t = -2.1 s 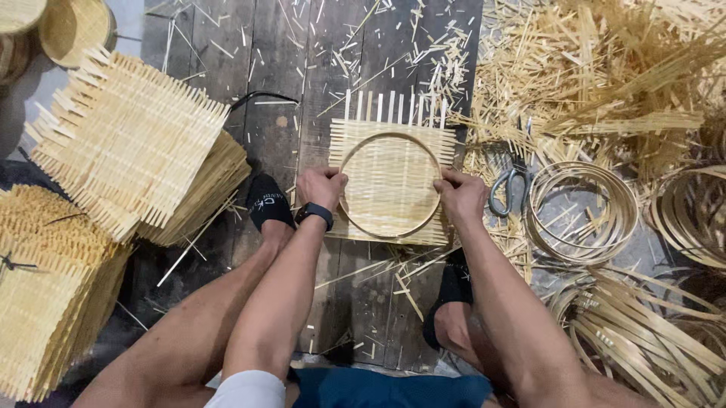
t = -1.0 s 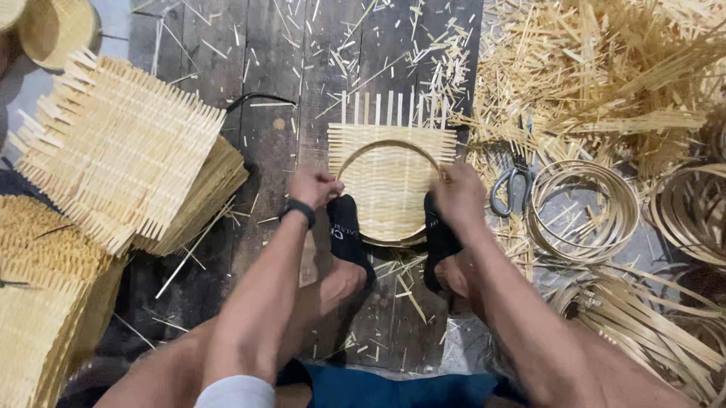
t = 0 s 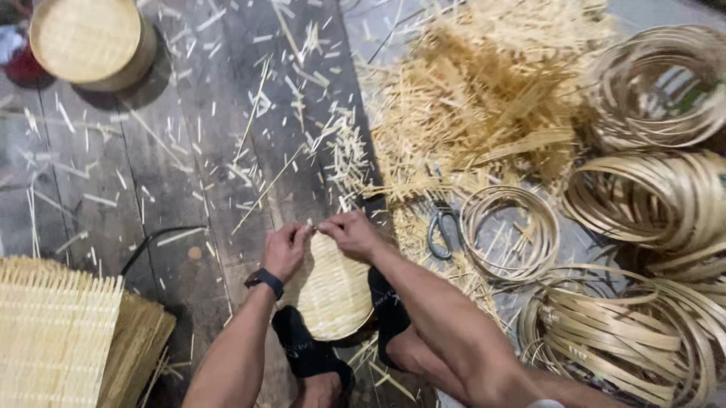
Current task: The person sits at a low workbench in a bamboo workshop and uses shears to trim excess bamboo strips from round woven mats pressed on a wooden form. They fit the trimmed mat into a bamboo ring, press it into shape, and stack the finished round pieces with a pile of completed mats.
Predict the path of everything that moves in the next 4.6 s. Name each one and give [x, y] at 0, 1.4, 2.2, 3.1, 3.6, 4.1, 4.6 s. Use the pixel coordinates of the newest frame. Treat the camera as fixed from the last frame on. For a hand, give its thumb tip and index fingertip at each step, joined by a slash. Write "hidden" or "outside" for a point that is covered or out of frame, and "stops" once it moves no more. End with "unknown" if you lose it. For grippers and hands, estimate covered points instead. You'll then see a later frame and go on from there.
metal shears: [442, 224] [442, 224] [449, 220] [419, 252] [430, 266] [412, 245] [404, 247]
woven bamboo mat: [331, 283] [337, 280] [352, 277] [347, 268] [349, 267] [362, 273] [364, 280]
bamboo ring: [329, 283] [339, 291] [357, 279] [347, 270] [348, 271] [363, 275] [369, 283]
left hand: [307, 226]/[305, 231] [325, 259]/[310, 241] [373, 280]/[339, 246] [377, 287]/[361, 248] [372, 284]/[346, 257] [382, 292]/[345, 247] [378, 306]/[362, 246]
right hand: [323, 230]/[321, 232] [464, 264]/[465, 247] [450, 242]/[468, 221] [403, 267]/[407, 271] [420, 281]/[428, 266] [427, 259]/[435, 240] [426, 254]/[435, 238]

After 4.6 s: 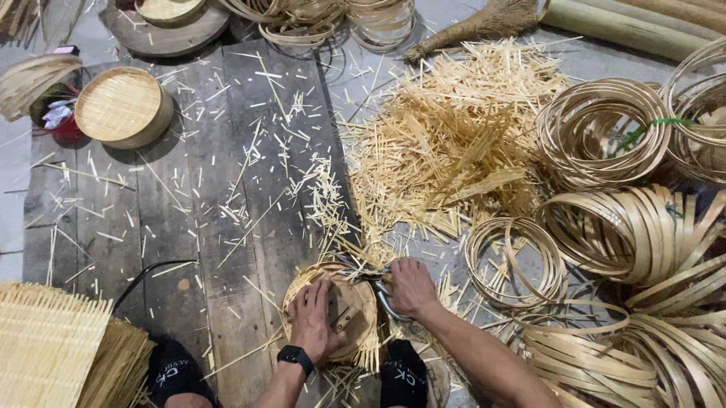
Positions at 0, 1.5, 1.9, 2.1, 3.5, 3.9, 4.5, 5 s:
metal shears: [372, 280] [374, 272] [389, 281] [389, 281] [380, 270] [382, 269] [385, 266] [428, 259]
round wooden form with handle: [332, 311] [329, 303] [332, 305] [328, 306] [328, 297] [329, 298] [328, 305] [344, 317]
woven bamboo mat: [332, 313] [329, 303] [331, 305] [327, 306] [331, 297] [331, 299] [330, 305] [345, 318]
bamboo ring: [332, 313] [329, 303] [331, 305] [327, 306] [331, 297] [331, 299] [330, 305] [345, 318]
left hand: [342, 337]/[326, 276] [357, 300]/[319, 283] [352, 321]/[336, 286] [351, 322]/[324, 279] [349, 322]/[322, 272] [339, 335]/[333, 275] [357, 327]/[338, 280] [332, 270]/[326, 269]
right hand: [393, 287]/[403, 272] [396, 279]/[396, 254] [403, 275]/[404, 261] [402, 272]/[404, 268] [396, 277]/[406, 264] [395, 276]/[404, 259] [398, 270]/[406, 265] [381, 286]/[387, 281]

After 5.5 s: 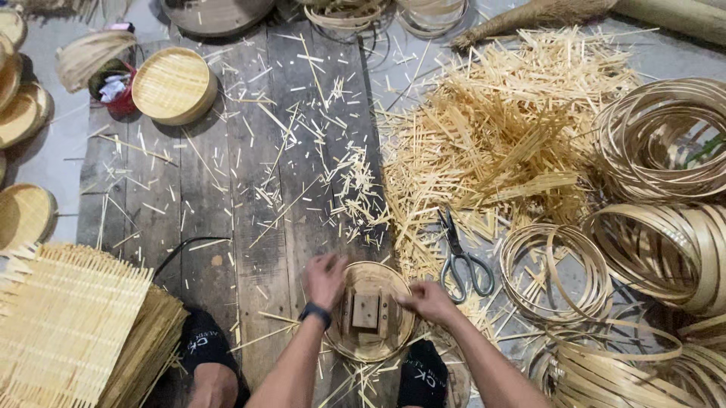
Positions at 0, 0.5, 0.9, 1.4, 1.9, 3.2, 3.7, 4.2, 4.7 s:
round wooden form with handle: [369, 311] [363, 316] [357, 312] [375, 301] [381, 291] [339, 289] [338, 294] hidden hidden
woven bamboo mat: [369, 311] [363, 317] [356, 313] [357, 290] [367, 274] [279, 76] stops
bamboo ring: [369, 311] [363, 317] [356, 313] [357, 290] [367, 274] [279, 76] stops
woven bamboo mat: [66, 326] [66, 326] [66, 326] [66, 326] [66, 326] [66, 326] [17, 294] [331, 297] [334, 298]
left hand: [344, 262]/[335, 260] [328, 300]/[320, 299] [339, 344]/[344, 342] [338, 322]/[335, 310] [343, 285]/[341, 271] [249, 288]/[227, 271] [82, 334]/[55, 318] [351, 373]/[352, 335] [291, 310]/[287, 316]
right hand: [397, 298]/[404, 302] [401, 306]/[403, 307] [395, 323]/[394, 329] [371, 323]/[391, 283] [373, 303]/[363, 290] [375, 304]/[371, 304] [400, 317]/[394, 321] [386, 290]/[387, 287] [393, 289]/[405, 280]

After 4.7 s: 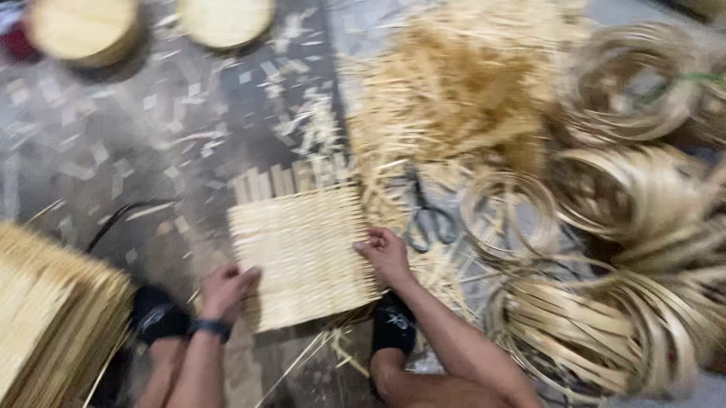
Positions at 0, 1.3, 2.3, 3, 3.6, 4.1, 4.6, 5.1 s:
woven bamboo mat: [304, 252] [308, 250] [308, 250] [308, 250] [308, 250] [308, 250] [303, 226] [312, 247]
bamboo ring: hidden [448, 358] [307, 243] [311, 248] [313, 251] [312, 247] [311, 249] [310, 256]
left hand: [257, 271]/[252, 277] [368, 301]/[375, 276] [202, 244]/[222, 259] [233, 241]/[240, 239] [261, 263]/[255, 258] [261, 255]/[253, 250] [272, 220]/[267, 210] [284, 204]/[287, 202]
right hand: [363, 239]/[374, 230] [433, 297]/[429, 274] [398, 199]/[367, 208] [362, 221]/[366, 212] [358, 231]/[362, 223] [353, 224]/[358, 216] [304, 300]/[304, 260] [300, 273]/[291, 252]

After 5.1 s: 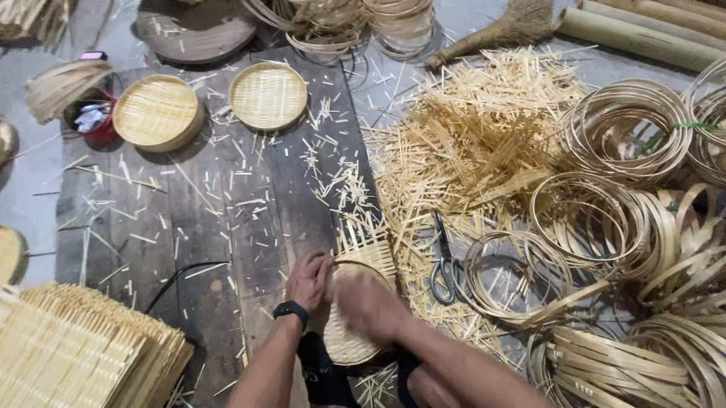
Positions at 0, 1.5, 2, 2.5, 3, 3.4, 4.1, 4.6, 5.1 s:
metal shears: [445, 264] [445, 264] [445, 264] [445, 264] [445, 264] [461, 275] [454, 276] [419, 294] [426, 290]
round wooden form with handle: hidden hidden hidden hidden [342, 316] [348, 314] [352, 304] [353, 303] [363, 306]
woven bamboo mat: [357, 300] [344, 321] [343, 317] [344, 312] [349, 321] [354, 314] [353, 303] [355, 302] [363, 306]
bamboo ring: [354, 309] [343, 321] [341, 316] [342, 313] [342, 316] [348, 314] [352, 304] [353, 303] [363, 306]
left hand: [328, 261]/[330, 259] [299, 289]/[296, 290] [292, 302]/[291, 311] [312, 283]/[296, 275] [356, 359]/[357, 345] [370, 324]/[329, 291] [369, 318]/[359, 279] [380, 305]/[352, 279] [380, 327]/[339, 284]
right hand: [347, 327]/[337, 306] [306, 273]/[319, 264] [294, 288]/[311, 275] [336, 273]/[346, 245] [462, 323]/[461, 316] [458, 311]/[466, 300] [455, 304]/[455, 300] [414, 310]/[426, 321] [420, 307]/[436, 320]

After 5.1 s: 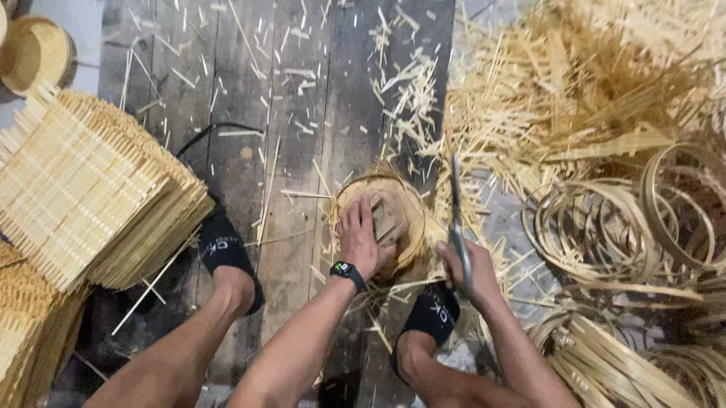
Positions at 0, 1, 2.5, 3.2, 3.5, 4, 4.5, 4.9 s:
metal shears: [457, 230] [442, 218] [436, 205] [449, 222] [441, 218] [449, 221] [437, 214] [433, 217]
left hand: [392, 249]/[364, 193] [379, 262]/[388, 203] [401, 250]/[398, 211] [388, 262]/[398, 225] [397, 257]/[390, 210] [400, 258]/[392, 201] [413, 229]/[372, 197] [407, 254]/[394, 202]
right hand: [439, 245]/[451, 263] [450, 228]/[470, 221] [452, 221]/[471, 205] [445, 234]/[474, 227] [448, 230]/[466, 217] [464, 223]/[472, 212] [450, 223]/[467, 208] [454, 223]/[468, 215]

